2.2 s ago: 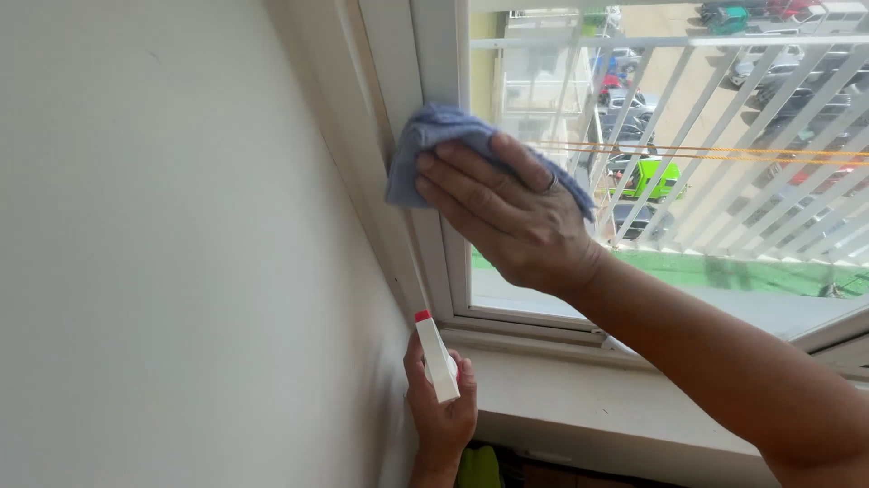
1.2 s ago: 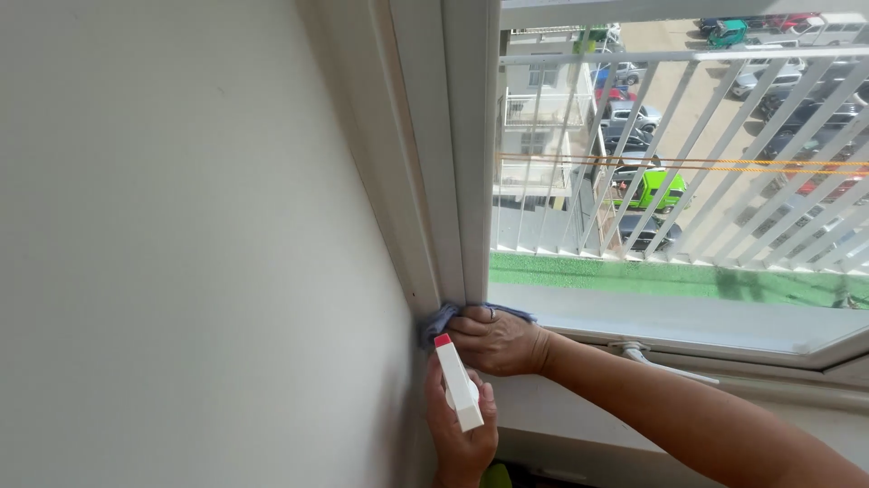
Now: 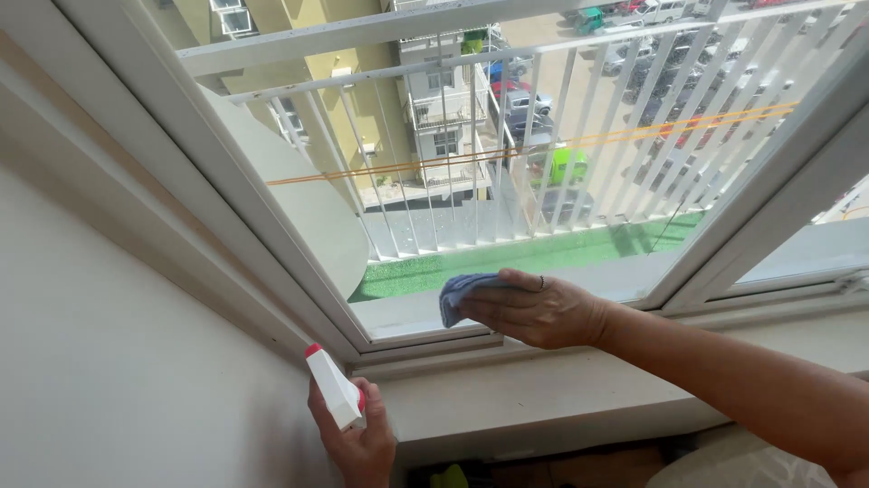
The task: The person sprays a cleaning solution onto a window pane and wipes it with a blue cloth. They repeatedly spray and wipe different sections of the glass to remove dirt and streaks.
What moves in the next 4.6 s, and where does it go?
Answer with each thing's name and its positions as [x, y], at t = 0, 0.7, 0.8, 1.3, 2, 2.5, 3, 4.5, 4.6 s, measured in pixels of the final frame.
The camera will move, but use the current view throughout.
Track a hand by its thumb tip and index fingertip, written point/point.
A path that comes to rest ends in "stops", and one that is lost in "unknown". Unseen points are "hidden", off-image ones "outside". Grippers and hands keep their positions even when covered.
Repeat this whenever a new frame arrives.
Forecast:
blue cloth: [472, 291] [618, 305] [656, 251] [636, 297] [765, 88] [393, 170] [493, 116] [430, 262] [439, 180]
clear spray bottle with white and red trigger head: [339, 393] [445, 370] [438, 364] [437, 364] [412, 366] [330, 370] [339, 375] [393, 366] [431, 364]
left hand: [372, 389]/[322, 371] [472, 378]/[428, 342] [465, 370]/[419, 337] [461, 370]/[420, 340] [438, 373]/[397, 344] [359, 368]/[309, 347] [369, 375]/[321, 355] [421, 372]/[375, 342] [458, 372]/[416, 333]
right hand: [488, 318]/[462, 311] [637, 322]/[604, 322] [653, 282]/[629, 267] [639, 320]/[613, 311] [734, 162]/[711, 122] [408, 222]/[365, 200] [415, 201]/[452, 140] [450, 284]/[424, 285] [459, 228]/[424, 216]

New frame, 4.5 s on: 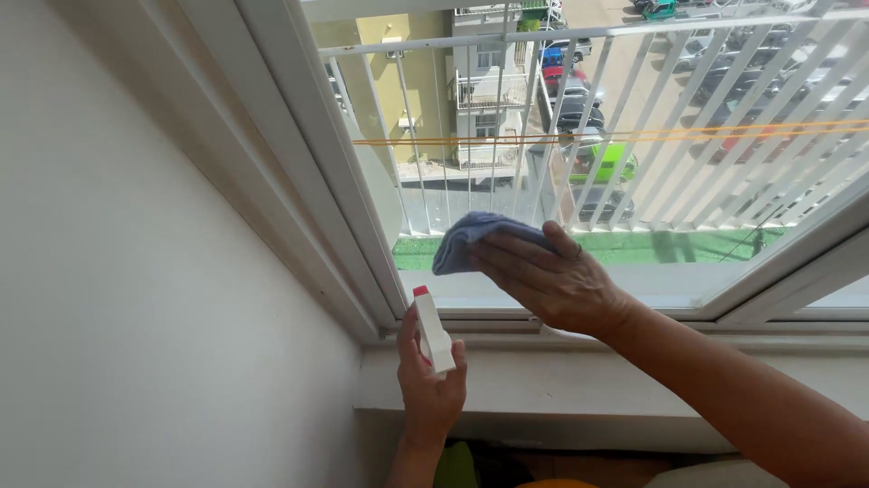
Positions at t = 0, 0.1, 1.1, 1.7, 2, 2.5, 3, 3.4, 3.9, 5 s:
blue cloth: [486, 237] [516, 152] [534, 171] [494, 162] [610, 71] [815, 119] [760, 228] [665, 256] [628, 201] [680, 195]
clear spray bottle with white and red trigger head: [433, 335] [471, 339] [491, 369] [553, 384] [719, 418] [820, 400] [807, 389] [764, 345] [695, 332] [690, 328]
left hand: [458, 345]/[416, 309] [496, 351]/[459, 307] [544, 208]/[546, 177] [564, 225]/[517, 164] [696, 125]/[660, 31] [766, 194]/[861, 140] [719, 268]/[784, 240] [642, 289]/[692, 264] [644, 261]/[660, 216] [693, 253]/[713, 205]
right hand: [502, 262]/[478, 259] [528, 205]/[494, 187] [559, 348]/[592, 288] [524, 397]/[522, 371] [660, 409]/[672, 393] [746, 388]/[771, 372] [740, 378]/[764, 365] [712, 354]/[741, 325] [646, 344]/[667, 311] [645, 337]/[662, 315]

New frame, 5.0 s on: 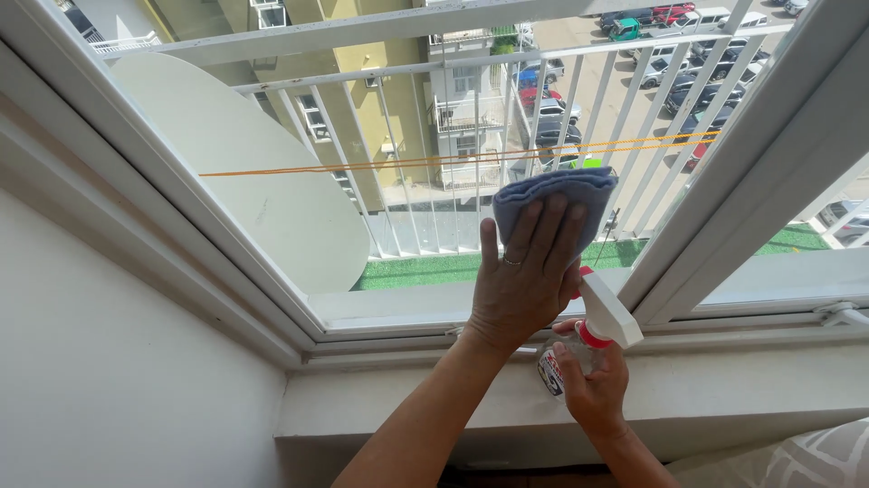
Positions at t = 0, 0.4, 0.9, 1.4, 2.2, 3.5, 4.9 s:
blue cloth: [554, 206] [548, 99] [239, 188] [495, 221] [389, 278] [404, 274] [741, 101]
left hand: [576, 261]/[578, 213] [598, 172]/[585, 105] [307, 206]/[217, 182] [522, 270]/[517, 224] [437, 302]/[401, 270] [453, 296]/[417, 265] [676, 169]/[769, 114]

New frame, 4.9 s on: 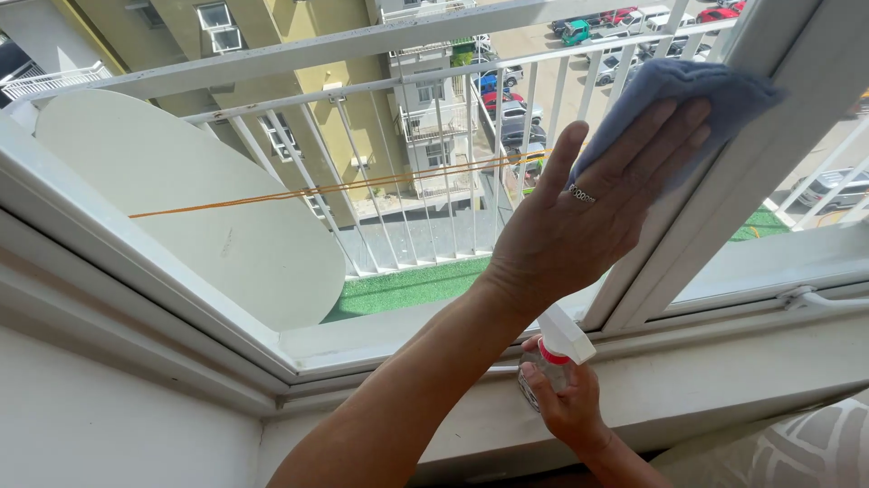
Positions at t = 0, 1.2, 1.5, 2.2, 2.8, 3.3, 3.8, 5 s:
blue cloth: [679, 115] [464, 237] [464, 285] [562, 149] [185, 240] [261, 308] [444, 279] [474, 176]
clear spray bottle with white and red trigger head: [551, 352] [571, 347] [577, 346] [600, 360] [576, 347] [562, 346] [563, 346] [624, 357]
left hand: [626, 184]/[706, 128] [496, 284]/[488, 240] [482, 323]/[482, 288] [583, 219]/[589, 159] [271, 273]/[193, 227] [326, 316]/[264, 296] [462, 315]/[466, 279] [495, 233]/[504, 182]
right hand: [525, 369]/[535, 339] [536, 362]/[556, 335] [541, 361]/[559, 334] [562, 369]/[582, 343] [542, 359]/[558, 331] [534, 362]/[546, 333] [533, 364]/[542, 337] [586, 370]/[604, 341]

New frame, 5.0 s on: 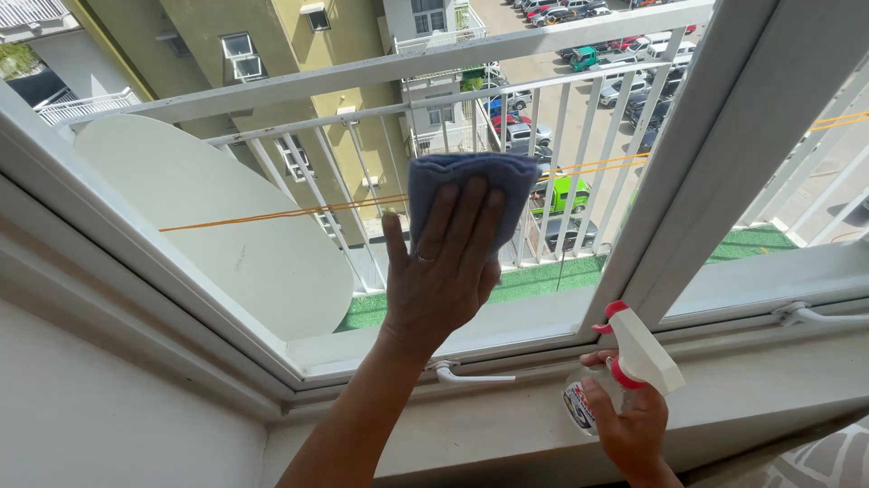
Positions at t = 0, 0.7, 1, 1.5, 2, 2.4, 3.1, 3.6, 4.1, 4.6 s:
blue cloth: [470, 194] [303, 134] [364, 301] [324, 285] [386, 281] [273, 243] [316, 290] [566, 95] [403, 161] [141, 155]
clear spray bottle with white and red trigger head: [621, 370] [588, 330] [585, 320] [534, 333] [526, 334] [531, 330] [510, 338] [510, 408] [542, 380] [519, 363]
left hand: [491, 246]/[497, 199] [396, 184]/[332, 119] [413, 327]/[390, 293] [385, 307]/[340, 278] [434, 310]/[407, 276] [353, 262]/[278, 234] [379, 303]/[322, 275] [550, 172]/[597, 103] [448, 220]/[429, 161] [247, 191]/[153, 134]
right hand: [583, 383]/[601, 355] [550, 341]/[570, 305] [541, 322]/[560, 292] [500, 344]/[516, 314] [493, 346]/[506, 318] [499, 344]/[510, 316] [479, 354]/[494, 310] [472, 404]/[496, 374] [505, 382]/[519, 354] [486, 366]/[494, 341]

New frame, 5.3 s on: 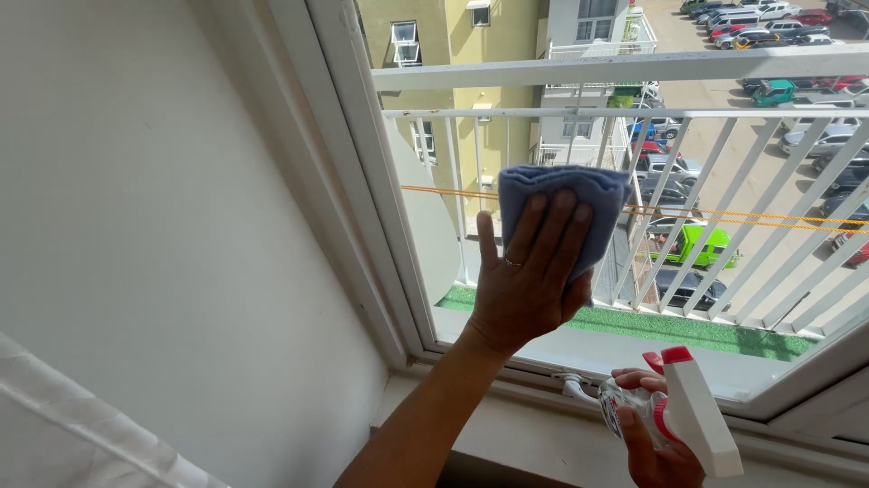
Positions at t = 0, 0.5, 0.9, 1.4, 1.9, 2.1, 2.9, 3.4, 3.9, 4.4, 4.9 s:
blue cloth: [561, 210] [434, 252] [436, 256] [481, 233] [615, 204] [409, 200] [606, 255] outside [404, 203] [671, 278] [436, 280]
clear spray bottle with white and red trigger head: [665, 413] [666, 395] [627, 379] [676, 406] [691, 425] [685, 422] [739, 430] outside [725, 430] [741, 449] [580, 381]
left hand: [591, 270]/[585, 216] [484, 281]/[437, 242] [485, 286]/[439, 248] [539, 270]/[489, 226] [631, 272]/[638, 212] [459, 243]/[418, 192] [646, 314]/[635, 262] [868, 324]/outside [457, 248]/[412, 195] [667, 332]/[688, 287] [476, 309]/[446, 272]
right hand: [622, 401]/[638, 376] [624, 395]/[629, 365] [580, 378]/[596, 324] [632, 394]/[656, 346] [651, 402]/[674, 368] [642, 399]/[651, 384] [693, 405]/[729, 363] [802, 447]/[856, 394] [681, 411]/[682, 395] [686, 425]/[695, 404] [540, 381]/[544, 335]

